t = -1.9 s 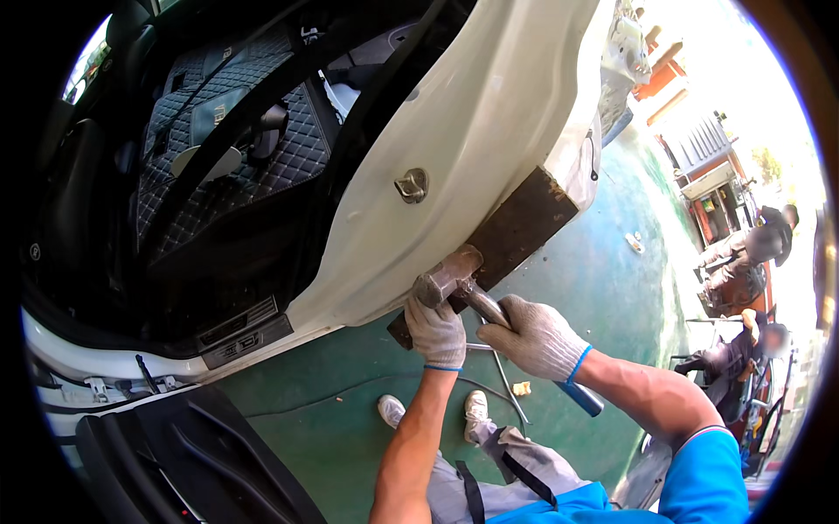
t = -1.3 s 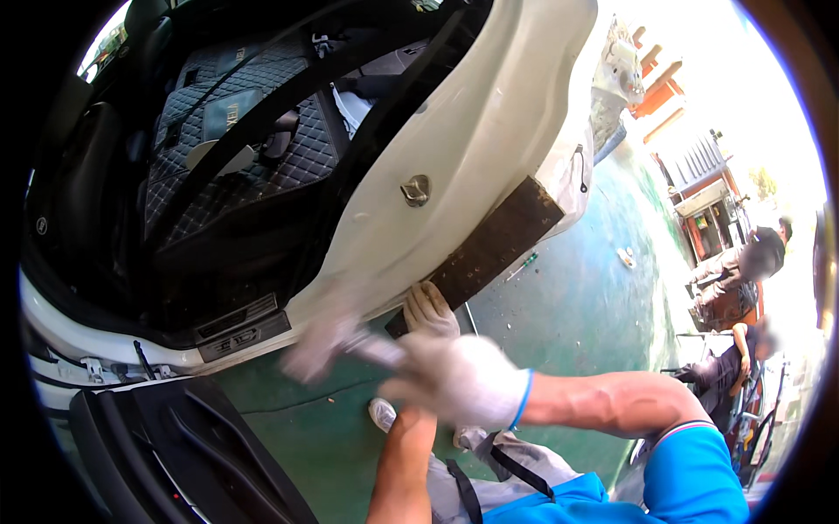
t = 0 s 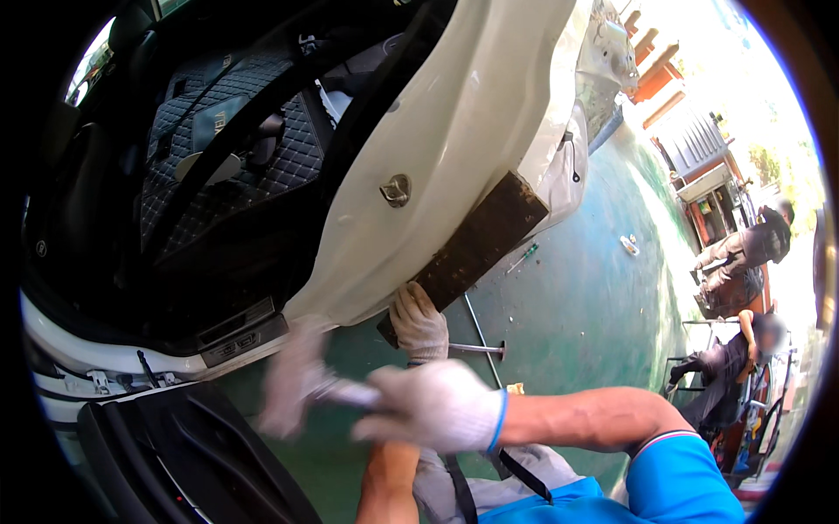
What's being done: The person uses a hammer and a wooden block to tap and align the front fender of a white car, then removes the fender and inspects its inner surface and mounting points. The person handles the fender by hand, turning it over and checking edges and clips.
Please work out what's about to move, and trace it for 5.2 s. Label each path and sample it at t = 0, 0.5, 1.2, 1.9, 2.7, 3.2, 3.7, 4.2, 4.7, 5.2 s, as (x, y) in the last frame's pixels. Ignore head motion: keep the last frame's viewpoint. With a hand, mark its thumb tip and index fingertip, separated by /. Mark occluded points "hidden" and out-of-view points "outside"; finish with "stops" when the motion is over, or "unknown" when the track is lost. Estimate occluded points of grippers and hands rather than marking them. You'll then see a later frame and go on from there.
sledge hammer with metal handle: (349, 392) (420, 403) (584, 399) (588, 427) (596, 401) (598, 405) (597, 439) (594, 442) (580, 451) (564, 482)
long dark wooden block: (469, 255) (473, 257) (502, 448) (537, 438) (538, 411) (563, 403) (574, 416) (572, 416) (557, 415) (541, 428)
white rear car door: (184, 461) (184, 461) (184, 461) (163, 497) (176, 487) (244, 251) (200, 192) stops
left hand: (425, 303)/(411, 282) (433, 306)/(418, 284) (467, 489)/(464, 459) outside outside (468, 453)/(446, 444) (495, 490)/(470, 484) (490, 473)/(460, 462) (497, 223)/(486, 154) (524, 132)/(549, 86)
right hand: (363, 426)/(391, 402) (439, 433)/(448, 411) (573, 385)/(572, 401) (573, 430)/(578, 432) (574, 405)/(578, 405) (588, 401)/(589, 406) (593, 423)/(593, 426) (591, 427)/(590, 430) (579, 436)/(575, 439) (566, 465)/(560, 469)

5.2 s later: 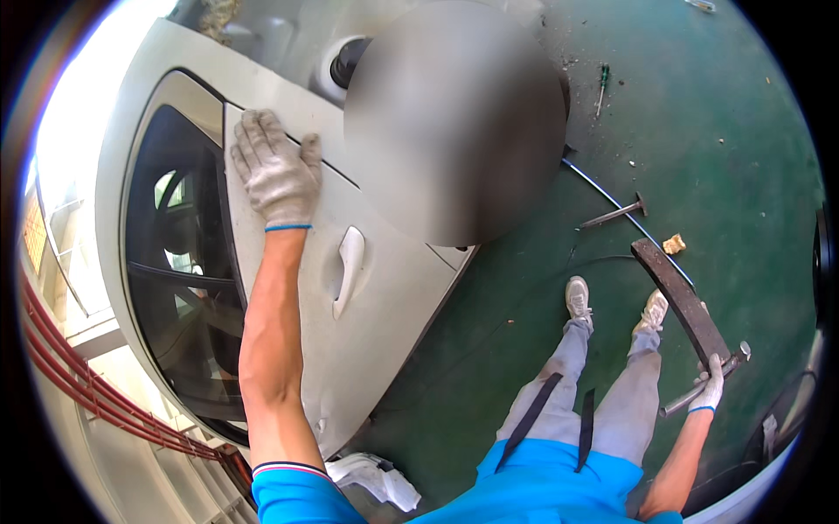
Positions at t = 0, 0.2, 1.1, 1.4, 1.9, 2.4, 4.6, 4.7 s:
sledge hammer with metal handle: (716, 379) (697, 365) (718, 382) (704, 405) (717, 429) (751, 399) hidden hidden
long dark wooden block: (683, 304) (659, 291) (686, 325) (676, 338) (690, 368) (729, 361) (799, 307) (799, 308)
left hand: (312, 131)/(265, 109) (354, 178)/(306, 155) (383, 251)/(370, 220) (426, 283)/(436, 262) (537, 422)/(531, 403) (579, 495)/(574, 486) (744, 466)/(731, 463) (746, 466)/(732, 462)
right hand: (716, 354)/(715, 357) (697, 340)/(698, 342) (717, 366)/(716, 369) (708, 390)/(705, 392) (718, 414)/(718, 412) (752, 386)/(751, 382) (818, 291)/(820, 289) (818, 291)/(820, 288)

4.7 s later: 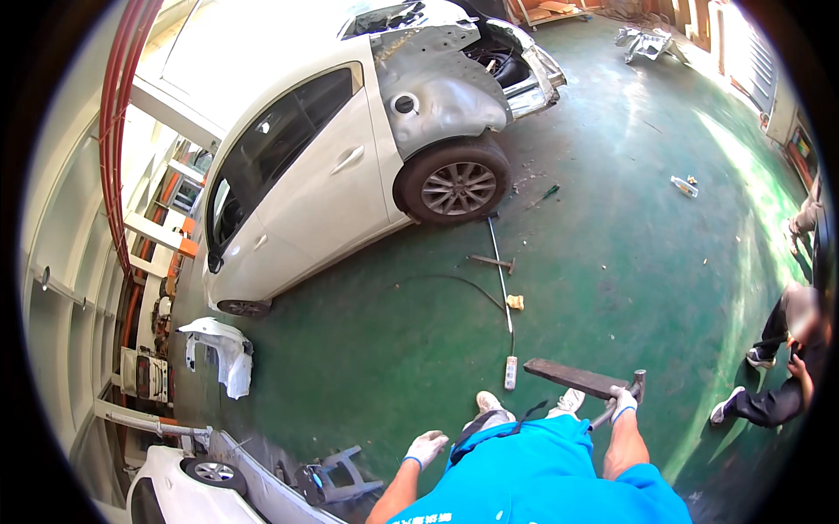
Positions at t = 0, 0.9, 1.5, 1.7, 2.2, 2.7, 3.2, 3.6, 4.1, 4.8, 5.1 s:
sledge hammer with metal handle: (624, 401) (622, 405) (543, 372) (482, 361) (470, 332) (499, 361) (443, 424) (430, 402) (453, 378) (492, 355) (489, 347)
long dark wooden block: (577, 380) (574, 391) (484, 355) (428, 332) (388, 324) (375, 289) (385, 241) (383, 239) (371, 279) (359, 336) (361, 365)
left hand: (445, 439)/(440, 434) (448, 444)/(444, 441) (443, 383)/(450, 388) (443, 352)/(460, 361) (383, 327)/(388, 330) (370, 294)/(370, 299) (379, 244)/(376, 248) (378, 240)/(377, 246) (361, 284)/(363, 289) (354, 348)/(357, 352) (358, 379)/(362, 381)
right hand: (613, 387)/(617, 388) (608, 396)/(614, 396) (528, 365)/(534, 369) (462, 353)/(470, 356) (462, 320)/(463, 324) (490, 363)/(487, 368) (433, 422)/(430, 427) (418, 404)/(416, 408) (438, 384)/(435, 391) (479, 366)/(480, 369) (480, 357)/(481, 361)

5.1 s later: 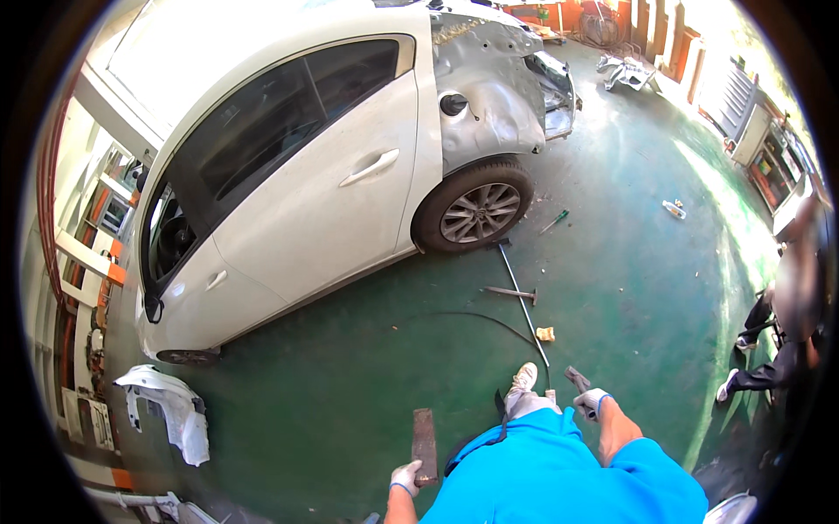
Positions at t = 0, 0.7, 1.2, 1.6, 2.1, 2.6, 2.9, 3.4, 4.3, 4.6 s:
sledge hammer with metal handle: (583, 390) (609, 440) (642, 429) (655, 420) (660, 394) (663, 384) (669, 388) (688, 403) (676, 353) (667, 344)
long dark wooden block: (423, 445) (453, 497) (460, 480) (493, 497) (559, 520) outside outside (575, 517) (575, 517) hidden
left hand: (418, 462)/(420, 462) (453, 511)/(449, 514) (462, 495)/(454, 495) (499, 519)/(485, 519) outside outside outside outside (590, 465)/(577, 466) (607, 475)/(604, 477)
right hand: (574, 403)/(580, 407) (607, 437)/(609, 440) (637, 430)/(639, 431) (650, 428)/(652, 429) (661, 407)/(666, 406) (670, 395)/(675, 393) (673, 402)/(680, 403) (685, 414)/(688, 411) (680, 365)/(684, 364) (674, 353)/(679, 352)

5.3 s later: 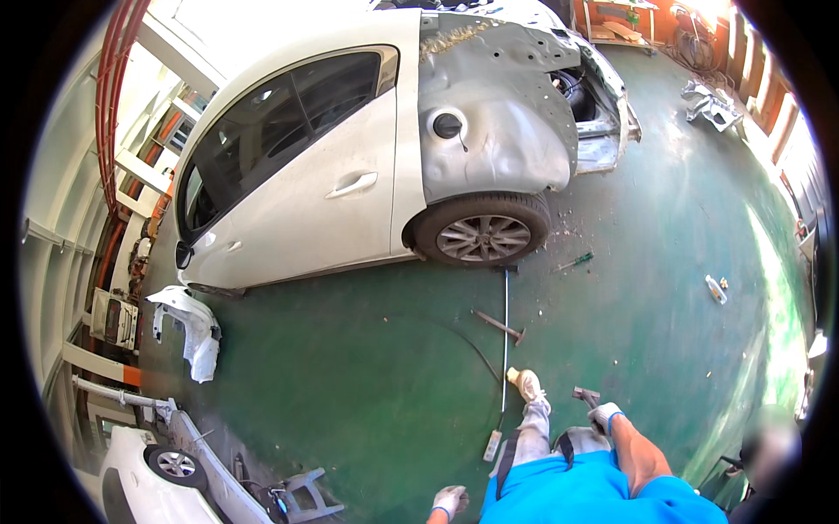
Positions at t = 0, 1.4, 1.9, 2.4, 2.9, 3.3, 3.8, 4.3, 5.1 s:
sledge hammer with metal handle: (593, 406) (549, 316) (540, 323) stops
left hand: (463, 487)/(466, 492) (481, 438)/(471, 440) (403, 232)/(386, 226) (341, 130)/(324, 130) (329, 141)/(315, 134) (335, 150)/(321, 137) (339, 148)/(323, 135) (346, 146)/(329, 134) (376, 109)/(360, 97)
right hand: (588, 416)/(591, 419) (545, 313)/(547, 313) (509, 148)/(505, 135) (509, 153)/(504, 139) (509, 156)/(506, 142) (461, 194)/(462, 186) (415, 191)/(417, 192) (418, 200)/(420, 196) (583, 329)/(583, 333)

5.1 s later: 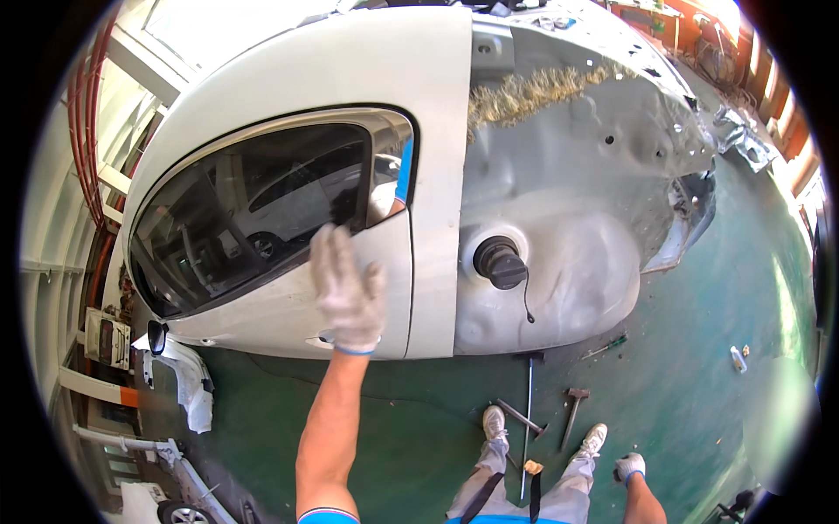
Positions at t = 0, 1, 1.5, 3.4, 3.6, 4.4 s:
left hand: (374, 260)/(337, 230) (440, 509)/(436, 501) outside (253, 471)/(261, 474) (218, 459)/(225, 461) (264, 482)/(272, 487)
right hand: (618, 462)/(617, 464) (624, 468)/(622, 464) (621, 403)/(622, 406) (260, 419)/(266, 416) (310, 441)/(318, 441) (374, 507)/(379, 504)

